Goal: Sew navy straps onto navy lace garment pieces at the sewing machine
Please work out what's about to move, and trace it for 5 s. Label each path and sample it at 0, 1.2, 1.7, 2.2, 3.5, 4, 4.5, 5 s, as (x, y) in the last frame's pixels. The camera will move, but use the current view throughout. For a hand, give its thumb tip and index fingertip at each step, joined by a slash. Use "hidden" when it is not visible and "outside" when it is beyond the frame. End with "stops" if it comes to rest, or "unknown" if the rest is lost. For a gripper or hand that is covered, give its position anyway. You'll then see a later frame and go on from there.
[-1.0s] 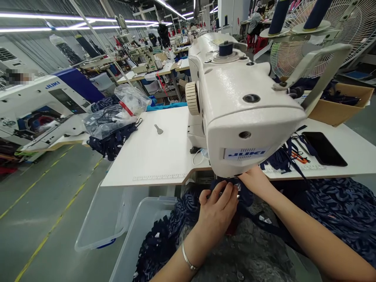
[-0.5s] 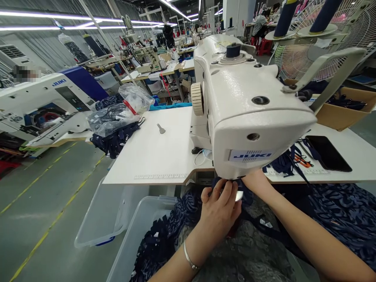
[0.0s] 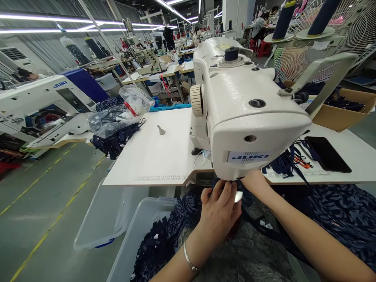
navy lace garment piece: (238, 193) (239, 198) (231, 207) (222, 216) (243, 216) (243, 242) (242, 212) (242, 208)
navy strap: (267, 230) (241, 190) (260, 219) hidden hidden hidden hidden hidden
left hand: (237, 199)/(236, 184) (237, 199)/(234, 184) (223, 205)/(229, 198) (185, 201)/(190, 198) (243, 230)/(243, 218) (238, 221)/(232, 225) (231, 206)/(239, 194) (232, 196)/(235, 184)
right hand: (233, 165)/(227, 161) (243, 172)/(238, 174) (218, 209)/(215, 206) (261, 247)/(253, 234) (246, 203)/(246, 212) (244, 226)/(230, 219) (241, 189)/(235, 184) (239, 175)/(241, 174)

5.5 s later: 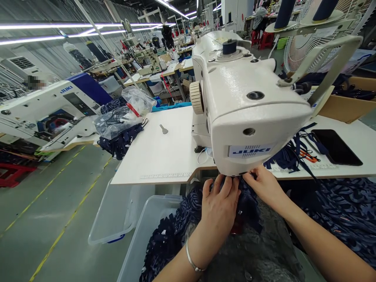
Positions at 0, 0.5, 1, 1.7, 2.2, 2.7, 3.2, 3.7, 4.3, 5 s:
navy lace garment piece: (246, 202) (246, 202) (243, 200) (243, 202) (243, 198) (244, 199) (243, 195) (247, 200) (272, 241) (247, 215)
left hand: (235, 190)/(238, 178) (236, 190)/(239, 179) (248, 200)/(235, 179) (230, 197)/(239, 184) (236, 200)/(237, 182) (237, 199)/(237, 181) (231, 197)/(233, 182) (230, 194)/(235, 181) (256, 213)/(255, 212) (244, 196)/(236, 185)
right hand: (243, 170)/(245, 170) (243, 171)/(246, 173) (240, 172)/(245, 175) (242, 175)/(244, 175) (242, 172)/(245, 172) (243, 172)/(244, 171) (246, 168)/(245, 171) (245, 187)/(243, 196) (265, 212)/(252, 209) (262, 152)/(264, 151)

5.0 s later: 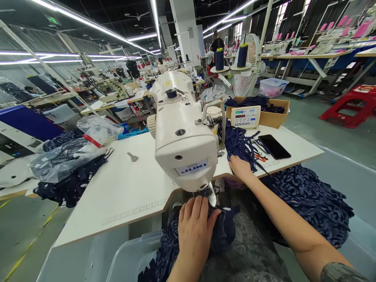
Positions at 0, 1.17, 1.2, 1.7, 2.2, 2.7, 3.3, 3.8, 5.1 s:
navy lace garment piece: (219, 227) (208, 227) (208, 227) (207, 227) (206, 223) (211, 223) (216, 222) stops
navy strap: (233, 155) (216, 183) (216, 184) (217, 183) (215, 185) (211, 191) hidden hidden hidden
left hand: (214, 209)/(206, 200) (205, 212)/(212, 206) (205, 212)/(212, 206) (207, 213)/(214, 205) (208, 215)/(214, 204) (211, 212)/(213, 200) (212, 205)/(210, 193) stops
right hand: (228, 162)/(230, 161) (211, 190)/(212, 188) (211, 190)/(212, 189) (211, 190)/(212, 188) (210, 189)/(211, 188) (209, 179)/(209, 178) (204, 178)/(198, 173) (201, 179)/(199, 179) (204, 177)/(199, 171)

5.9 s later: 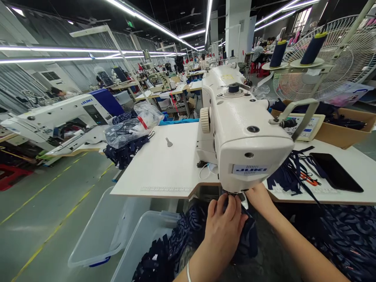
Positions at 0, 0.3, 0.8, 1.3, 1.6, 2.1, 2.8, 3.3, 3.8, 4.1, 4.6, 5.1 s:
navy lace garment piece: (246, 233) (246, 232) (259, 268) (246, 226) (246, 222) (247, 221) (255, 212) (258, 214) (220, 205) (219, 202) (215, 203) (214, 204)
left hand: (244, 213)/(239, 198) (244, 214)/(243, 198) (254, 243)/(245, 250) (235, 216)/(243, 203) (237, 211)/(242, 199) (238, 212)/(243, 199) (260, 229)/(241, 200) (257, 235)/(248, 202) (203, 211)/(213, 193) (226, 216)/(236, 203) (228, 215)/(240, 205) (227, 218)/(242, 206)
right hand: (240, 177)/(235, 175) (250, 206)/(250, 214) (256, 235)/(250, 239) (243, 193)/(247, 198) (245, 190)/(247, 191) (245, 190)/(246, 190) (281, 207)/(286, 209) (292, 212)/(293, 220) (247, 200)/(242, 193) (247, 200)/(243, 191) (248, 195)/(244, 189) (249, 199)/(238, 186)

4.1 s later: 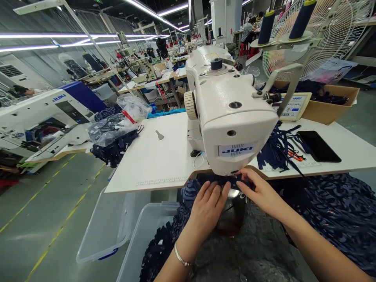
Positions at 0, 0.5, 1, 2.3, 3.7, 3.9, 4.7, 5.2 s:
navy lace garment piece: (211, 186) (209, 188) (207, 189) (205, 192) (204, 192) (205, 192) (248, 220) (207, 212)
left hand: (219, 199)/(228, 185) (221, 197)/(231, 187) (220, 200)/(234, 187) (222, 198)/(231, 183) (218, 200)/(230, 183) (220, 199)/(231, 183) (226, 220)/(220, 230) (148, 222)/(149, 229)
right hand: (238, 181)/(235, 174) (238, 177)/(235, 172) (240, 180)/(230, 169) (235, 173)/(237, 183) (237, 173)/(236, 178) (237, 173)/(235, 170) (301, 188)/(296, 188) unknown

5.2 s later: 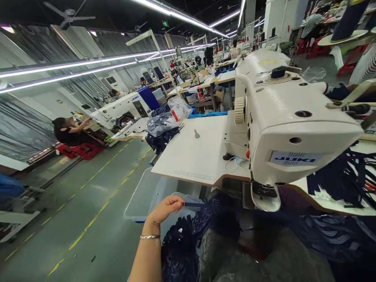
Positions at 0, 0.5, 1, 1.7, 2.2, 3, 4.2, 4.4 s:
navy lace garment piece: (235, 215) (230, 217) (268, 233) (275, 236) (279, 239) (268, 230) (273, 234) (274, 233)
left hand: (184, 203)/(182, 209) (202, 176)/(200, 179) (266, 207)/(270, 208) (268, 218)/(276, 215) (276, 217)/(280, 218) (258, 212)/(261, 209) (278, 238)/(279, 235) (275, 233)/(278, 233)

